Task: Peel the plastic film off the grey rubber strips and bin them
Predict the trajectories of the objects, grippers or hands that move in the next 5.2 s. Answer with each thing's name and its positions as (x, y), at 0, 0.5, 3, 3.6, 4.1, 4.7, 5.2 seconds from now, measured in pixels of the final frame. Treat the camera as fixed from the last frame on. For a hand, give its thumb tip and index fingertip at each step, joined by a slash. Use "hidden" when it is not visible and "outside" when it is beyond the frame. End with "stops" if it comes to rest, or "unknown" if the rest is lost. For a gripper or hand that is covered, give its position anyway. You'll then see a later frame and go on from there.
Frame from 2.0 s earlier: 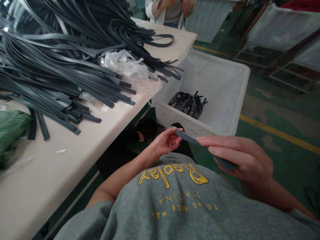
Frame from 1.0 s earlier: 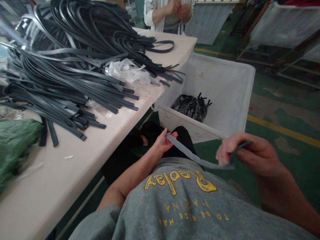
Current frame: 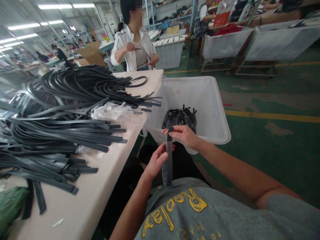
grey rubber strip: (169, 163) (173, 141) hidden hidden hidden hidden hidden
grey rubber strip: hidden hidden (37, 122) (155, 166) (163, 137) (146, 131) (151, 132)
clear plastic film sleeve: hidden hidden hidden hidden hidden (140, 138) (152, 143)
left hand: (166, 152)/(170, 145) (170, 162)/(170, 156) (114, 156)/(121, 143) (139, 156)/(151, 150) (142, 152)/(150, 146) (138, 152)/(143, 150) (154, 146)/(158, 147)
right hand: (169, 133)/(166, 133) (175, 118)/(172, 119) (48, 111)/(53, 115) (171, 171)/(164, 167) (156, 131)/(155, 133) (145, 134)/(144, 136) (154, 141)/(151, 141)

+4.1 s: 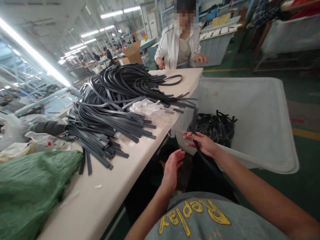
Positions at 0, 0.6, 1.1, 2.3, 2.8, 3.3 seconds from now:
grey rubber strip: (197, 144) (176, 133) (183, 136) (171, 140) (205, 135) hidden
clear plastic film sleeve: hidden (169, 138) (183, 147) (181, 157) (168, 149) (164, 148)
left hand: (173, 154)/(181, 151) (165, 152)/(170, 152) (184, 151)/(188, 154) (191, 170)/(191, 168) (184, 156)/(184, 160) (176, 149)/(178, 151)
right hand: (190, 136)/(188, 138) (175, 136)/(173, 137) (187, 146)/(182, 145) (178, 149)/(174, 149) (203, 145)/(197, 142) (208, 170)/(204, 167)

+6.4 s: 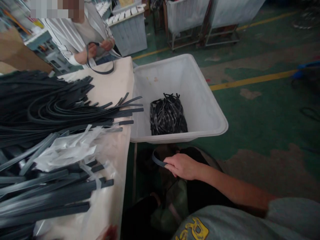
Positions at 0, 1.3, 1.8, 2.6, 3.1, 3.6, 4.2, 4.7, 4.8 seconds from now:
grey rubber strip: (160, 162) (174, 226) outside outside outside outside (196, 237) (204, 237) outside
clear plastic film sleeve: hidden (124, 216) (120, 236) (112, 231) (153, 217) (214, 215) (173, 234) (166, 216) (168, 213)
right hand: (167, 166)/(171, 171) outside outside outside outside unknown

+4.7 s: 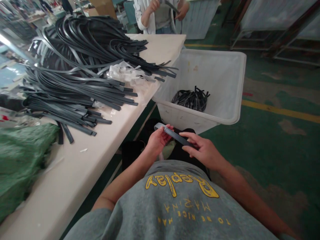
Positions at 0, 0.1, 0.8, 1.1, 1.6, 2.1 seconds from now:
grey rubber strip: (179, 139) (180, 139) (176, 136) (190, 159) (185, 163) (186, 151)
clear plastic film sleeve: (162, 127) (164, 128) (169, 133) (182, 151) (181, 164) (184, 155)
left hand: (164, 127)/(170, 127) (161, 125)/(166, 125) (168, 131)/(175, 134) (163, 126)/(168, 128) (180, 136)/(183, 134) (181, 128)/(187, 127)
right hand: (182, 146)/(178, 137) (188, 156)/(182, 146) (175, 135)/(171, 136) (214, 146)/(207, 153) (207, 113)/(200, 116) (207, 106)/(197, 108)

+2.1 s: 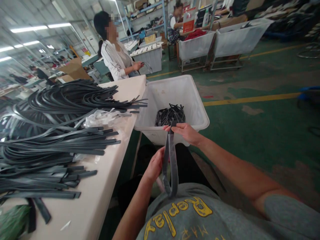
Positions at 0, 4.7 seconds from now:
left hand: (162, 152)/(168, 148) (169, 149)/(179, 149)
right hand: (170, 128)/(166, 130) (183, 164)/(184, 173)

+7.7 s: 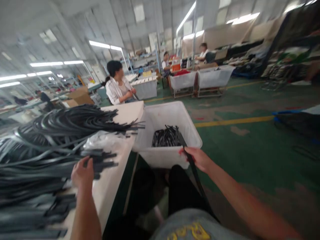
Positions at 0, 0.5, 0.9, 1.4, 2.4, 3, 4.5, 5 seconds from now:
grey rubber strip: (193, 165) (150, 162) (155, 159) (162, 174) (158, 178) (172, 179) (191, 180) (190, 185)
clear plastic film sleeve: hidden (155, 173) (153, 174) (150, 167) (140, 173) (141, 180) (151, 186) (154, 186)
left hand: (93, 160)/(91, 159) (154, 179)/(155, 176) (154, 173)/(154, 176) (149, 167)/(151, 169) (154, 174)/(153, 179) (159, 178)/(158, 182) (164, 181)/(162, 182) (163, 179)/(163, 179)
right hand: (184, 149)/(180, 153) (151, 166)/(150, 170) (155, 165)/(154, 169) (166, 180)/(171, 188) (169, 182)/(161, 173) (175, 180)/(170, 170) unknown

